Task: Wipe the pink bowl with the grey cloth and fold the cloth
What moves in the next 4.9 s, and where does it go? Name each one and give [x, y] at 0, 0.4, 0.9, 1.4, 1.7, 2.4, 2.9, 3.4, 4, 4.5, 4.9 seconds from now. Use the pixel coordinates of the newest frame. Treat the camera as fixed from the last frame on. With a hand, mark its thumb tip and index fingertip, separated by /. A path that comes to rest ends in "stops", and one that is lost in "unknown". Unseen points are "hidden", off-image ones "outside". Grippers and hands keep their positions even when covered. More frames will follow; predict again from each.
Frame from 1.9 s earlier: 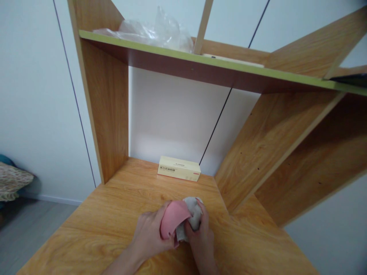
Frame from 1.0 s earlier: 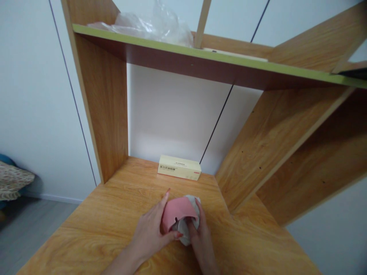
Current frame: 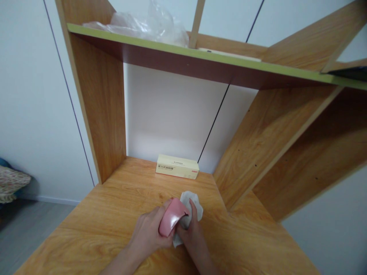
left hand: [169, 231]/[173, 202] [172, 235]/[176, 205] [172, 223]/[166, 195] [170, 230]/[171, 199] [168, 228]/[171, 200] [173, 232]/[174, 203] [171, 229]/[170, 197] [174, 232]/[172, 200] [169, 231]/[172, 200] [168, 229]/[172, 198] [167, 231]/[174, 201]
right hand: [180, 219]/[190, 199] [189, 217]/[196, 197] [191, 212]/[198, 197] [191, 215]/[197, 199] [184, 217]/[193, 197] [189, 216]/[194, 197] [187, 213]/[196, 197] [190, 215]/[195, 196] [190, 216]/[193, 200] [185, 218]/[191, 197] [189, 216]/[194, 198]

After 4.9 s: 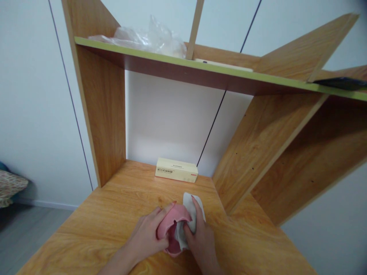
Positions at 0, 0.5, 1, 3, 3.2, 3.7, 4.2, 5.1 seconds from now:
pink bowl: [173, 227] [173, 215] [168, 214] [201, 207] stops
grey cloth: [190, 217] [190, 216] [194, 213] [167, 253] [167, 253] [171, 256] [189, 273] [191, 260]
left hand: [165, 235]/[173, 205] [170, 230]/[166, 199] [160, 215]/[160, 203] [159, 217]/[166, 217] [159, 221]/[168, 220] [159, 238]/[179, 232] [163, 262]/[181, 251] [156, 230]/[165, 230]
right hand: [188, 220]/[193, 201] [188, 216]/[196, 201] [199, 212]/[202, 208] [212, 210]/[216, 204] [198, 223]/[199, 225] outside outside [227, 259]/[229, 254]

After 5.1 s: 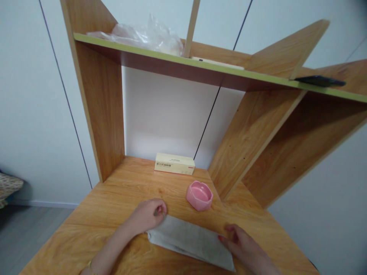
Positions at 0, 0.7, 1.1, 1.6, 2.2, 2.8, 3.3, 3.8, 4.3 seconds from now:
grey cloth: [191, 240] [194, 242] [198, 234] [182, 227] [202, 230] [214, 225] stops
left hand: [159, 217]/[167, 216] [183, 250]/[188, 246] [177, 235]/[185, 229] [163, 216]/[169, 214] [164, 227]/[171, 220] [166, 219]/[173, 203] [167, 222]/[172, 205] stops
right hand: [222, 237]/[224, 234] [224, 243]/[230, 247] [216, 214]/[216, 208] [192, 210]/[190, 204] [216, 226]/[218, 212] [175, 215]/[173, 201] [171, 221]/[165, 202] stops

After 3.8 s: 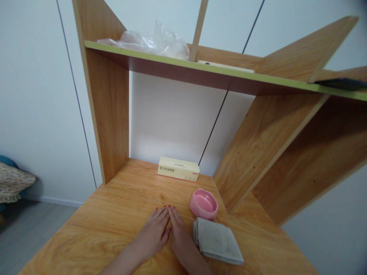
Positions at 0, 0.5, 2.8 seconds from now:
grey cloth: [218, 241] [218, 241] [230, 242]
right hand: [173, 231]/[167, 209] [173, 231]/[167, 209] [195, 227]/[190, 217]

